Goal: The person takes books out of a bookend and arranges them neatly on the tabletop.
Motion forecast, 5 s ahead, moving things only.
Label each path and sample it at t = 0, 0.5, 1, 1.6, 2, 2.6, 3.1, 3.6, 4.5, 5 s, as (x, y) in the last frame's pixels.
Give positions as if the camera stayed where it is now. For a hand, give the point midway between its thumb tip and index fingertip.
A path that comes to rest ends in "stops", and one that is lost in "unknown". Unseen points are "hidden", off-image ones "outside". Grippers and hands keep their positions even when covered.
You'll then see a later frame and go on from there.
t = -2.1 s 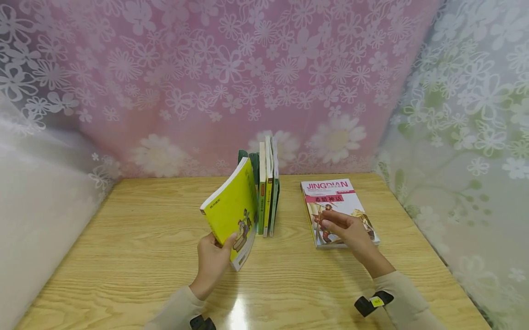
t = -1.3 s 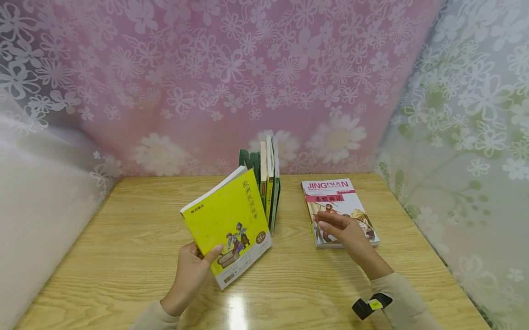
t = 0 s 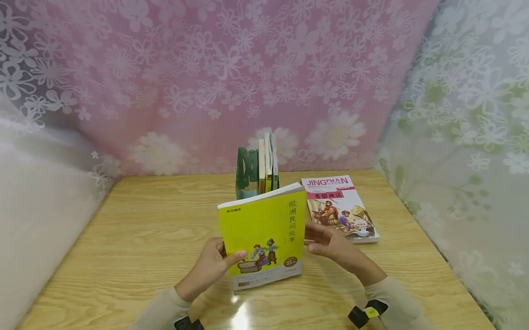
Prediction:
yellow book with two figures and a chest on the cover: (264, 238) (281, 236) (291, 233) (300, 232) (316, 223) (338, 201) (342, 194) (339, 202) stops
left hand: (256, 245) (268, 247) (276, 243) (287, 239) (282, 226) (262, 212) stops
right hand: (307, 234) (309, 241) (318, 239) (326, 235) (341, 228) (362, 206) (365, 194) (361, 200) (360, 203) (366, 210)

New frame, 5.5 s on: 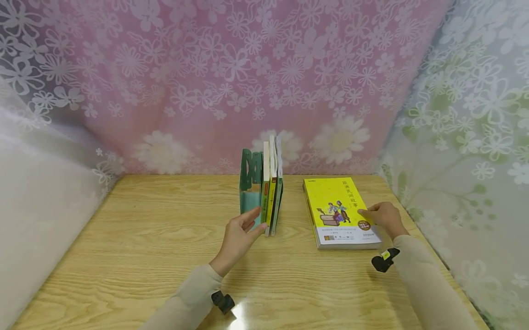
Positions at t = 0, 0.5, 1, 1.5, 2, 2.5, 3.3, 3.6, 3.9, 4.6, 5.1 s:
green illustrated book: (266, 186) (266, 186) (266, 186) (266, 186) (266, 186) (266, 186) (271, 193) (271, 200) (269, 201) (264, 203) (256, 212)
left hand: (269, 215) (269, 213) (270, 212) (271, 210) (273, 205) (274, 205) (275, 209) (273, 217) (275, 210) (270, 216) (258, 223)
right hand: (367, 214) (369, 214) (373, 208) (367, 201) (348, 210) (333, 221) (325, 225) (322, 226) stops

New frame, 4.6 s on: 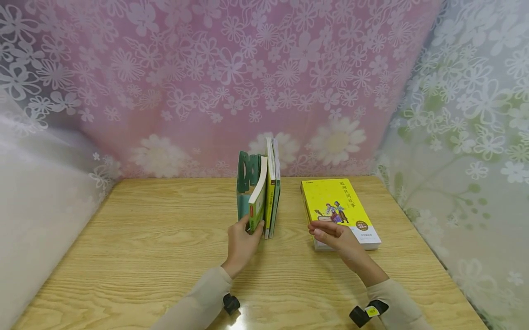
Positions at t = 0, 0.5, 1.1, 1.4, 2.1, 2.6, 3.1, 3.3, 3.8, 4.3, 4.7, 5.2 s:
green illustrated book: (258, 204) (250, 213) (242, 222) (239, 227) (245, 238) (261, 240) (280, 238) (285, 238) (289, 238) (291, 239) (297, 236) (321, 217)
left hand: (268, 218) (256, 225) (245, 233) (240, 238) (243, 248) (255, 245) (273, 241) (277, 241) (280, 239) (283, 237) (287, 235) (274, 224)
right hand: (319, 226) (317, 226) (316, 227) (315, 227) (312, 230) (310, 231) (308, 238) (309, 240) (312, 241) (317, 240) (323, 237) (345, 222)

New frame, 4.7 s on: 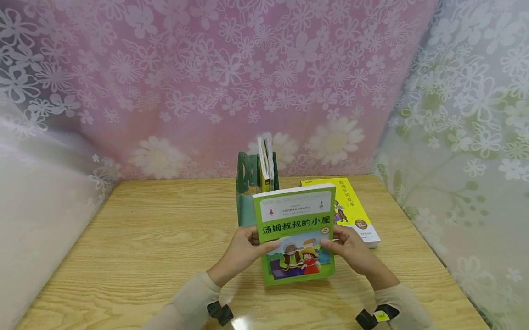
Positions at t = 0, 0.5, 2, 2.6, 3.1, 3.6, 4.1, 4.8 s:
green illustrated book: (296, 235) (320, 216) (337, 201) (337, 206) stops
left hand: (286, 234) (273, 223) (265, 218) unknown
right hand: (322, 236) (343, 220) (358, 197) (358, 202) (360, 204) (360, 209) (361, 207) (360, 201)

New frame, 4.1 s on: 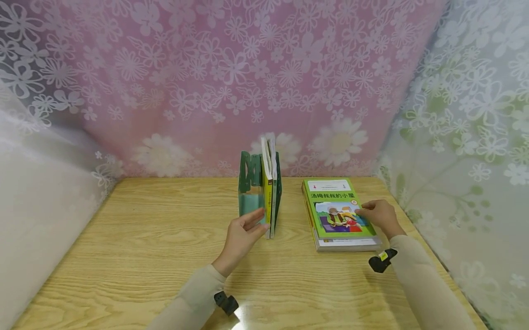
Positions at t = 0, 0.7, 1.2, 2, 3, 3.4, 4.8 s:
yellow book with a red-caped figure on the cover: (267, 187) (267, 187) (267, 187) (267, 187) (270, 187) (270, 194) (258, 205)
left hand: (272, 216) (272, 208) (275, 202) (276, 200) (278, 204) (275, 214) (266, 220)
right hand: (364, 209) (363, 203) (350, 206) (330, 222) (326, 223) stops

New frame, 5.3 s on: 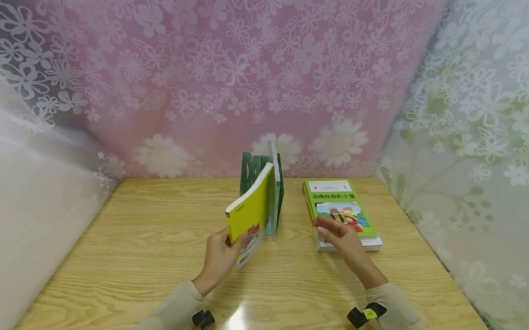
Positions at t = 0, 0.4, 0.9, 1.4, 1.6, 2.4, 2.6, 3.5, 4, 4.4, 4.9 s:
yellow book with a red-caped figure on the cover: (251, 215) (247, 224) (250, 238) (263, 243) (269, 244) (298, 243) (301, 243) (322, 231) (333, 227) (344, 216) (351, 202)
left hand: (254, 229) (243, 238) (241, 247) (250, 250) (256, 248) (284, 246) (287, 249) (309, 236) (304, 226) (294, 224) (287, 226)
right hand: (323, 222) (322, 223) (319, 225) (311, 236) (309, 239) (321, 247) (325, 247) (343, 232) (355, 226) (368, 216) (375, 199)

